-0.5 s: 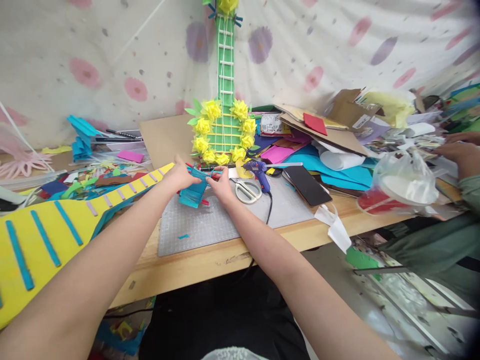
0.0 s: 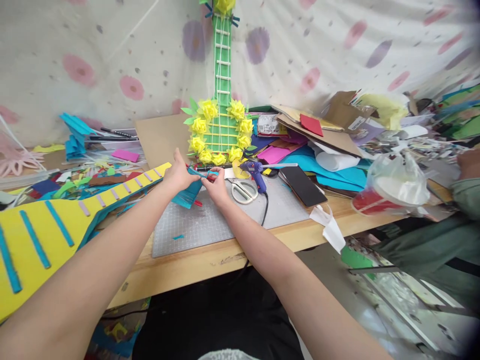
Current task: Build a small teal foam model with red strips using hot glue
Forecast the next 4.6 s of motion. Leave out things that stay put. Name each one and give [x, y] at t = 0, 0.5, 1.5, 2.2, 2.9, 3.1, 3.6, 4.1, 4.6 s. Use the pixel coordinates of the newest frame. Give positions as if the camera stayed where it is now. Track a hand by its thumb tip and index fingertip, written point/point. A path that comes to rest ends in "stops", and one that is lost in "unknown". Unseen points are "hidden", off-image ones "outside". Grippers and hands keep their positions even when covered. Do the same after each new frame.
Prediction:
purple hot glue gun: [254, 170] [254, 170] [253, 169] [232, 168] [217, 174] stops
left hand: [199, 177]/[185, 156] [198, 176]/[177, 150] [194, 181]/[172, 151] [196, 181]/[179, 152] [197, 180]/[179, 153] [196, 180]/[180, 152] [197, 180]/[181, 153] stops
right hand: [202, 178]/[211, 171] [199, 181]/[208, 171] [249, 178]/[254, 175] [224, 174]/[228, 178] [210, 180]/[214, 182] stops

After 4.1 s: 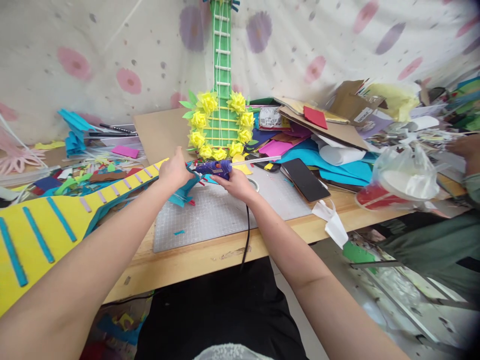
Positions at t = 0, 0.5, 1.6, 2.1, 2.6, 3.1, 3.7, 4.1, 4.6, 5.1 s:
purple hot glue gun: [217, 169] [216, 169] [220, 171] [244, 160] [256, 163] stops
right hand: [210, 176]/[213, 174] [210, 177]/[213, 174] [213, 179]/[218, 180] [234, 165]/[236, 171] [250, 167]/[255, 166] [236, 181]/[246, 180] [198, 172]/[202, 171] [195, 173]/[200, 172] stops

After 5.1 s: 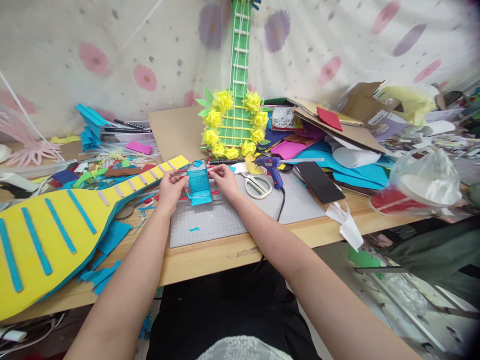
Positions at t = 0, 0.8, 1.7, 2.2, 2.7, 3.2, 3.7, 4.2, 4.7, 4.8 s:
purple hot glue gun: [271, 165] [271, 165] [271, 165] [241, 161] [219, 170] [218, 171] [216, 171] [222, 168] stops
right hand: [209, 171]/[213, 172] [210, 171]/[217, 168] [263, 172]/[269, 172] [234, 168]/[236, 171] [213, 179]/[218, 178] [212, 179]/[217, 178] [210, 179]/[215, 176] [216, 176]/[220, 174] stops

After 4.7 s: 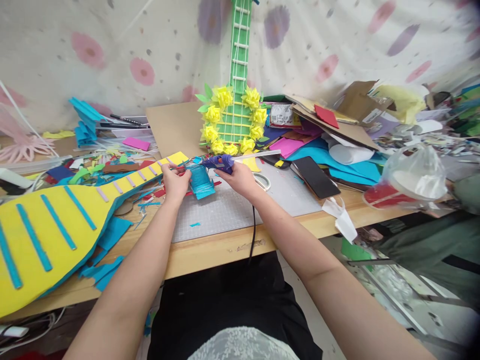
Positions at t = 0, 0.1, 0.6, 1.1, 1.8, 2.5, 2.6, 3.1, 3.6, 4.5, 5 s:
purple hot glue gun: [221, 162] [220, 163] [212, 167] [215, 166] [212, 166] [219, 162] [220, 162] [218, 162] [226, 161] [270, 159] [270, 161]
right hand: [214, 170]/[220, 168] [213, 171]/[219, 169] [207, 175]/[212, 172] [210, 173]/[215, 171] [207, 174]/[213, 171] [213, 170]/[219, 169] [214, 170]/[219, 168] [212, 172]/[217, 168] [217, 169]/[222, 168] [261, 164]/[266, 165] [265, 169]/[277, 168]

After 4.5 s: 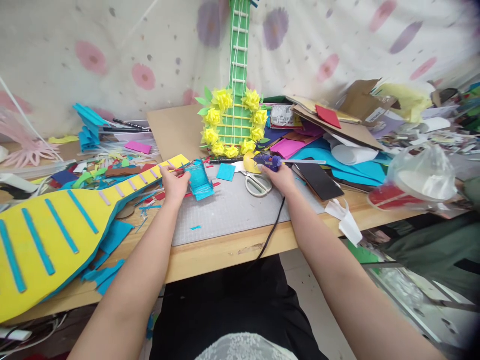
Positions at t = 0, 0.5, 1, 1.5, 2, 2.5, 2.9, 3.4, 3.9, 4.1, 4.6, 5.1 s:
right hand: [262, 165]/[268, 167] [267, 171]/[279, 169] [227, 172]/[233, 170] [207, 169]/[212, 169] stops

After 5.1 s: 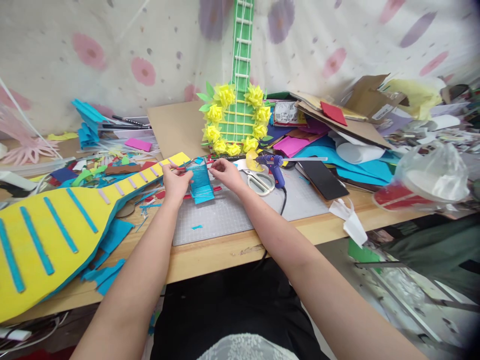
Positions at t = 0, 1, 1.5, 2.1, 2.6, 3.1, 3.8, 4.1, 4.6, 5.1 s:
purple hot glue gun: [273, 164] [273, 164] [273, 164] [273, 164] [273, 164] [273, 164] [273, 164] [273, 163] [279, 158] [217, 166]
left hand: [191, 173]/[177, 167] [193, 175]/[179, 167] [193, 174]/[181, 168] [196, 175]/[183, 168] [196, 174]/[186, 170] [196, 175]/[186, 168] [187, 174]/[171, 166] [187, 173]/[171, 166] [185, 174]/[169, 167] [183, 175]/[167, 168]
right hand: [208, 169]/[212, 169] [200, 170]/[209, 158] [201, 171]/[210, 160] [201, 172]/[211, 162] [201, 173]/[210, 163] [201, 173]/[210, 162] [240, 177]/[241, 174] [270, 175]/[281, 178] [268, 161]/[269, 164] [209, 174]/[212, 172]

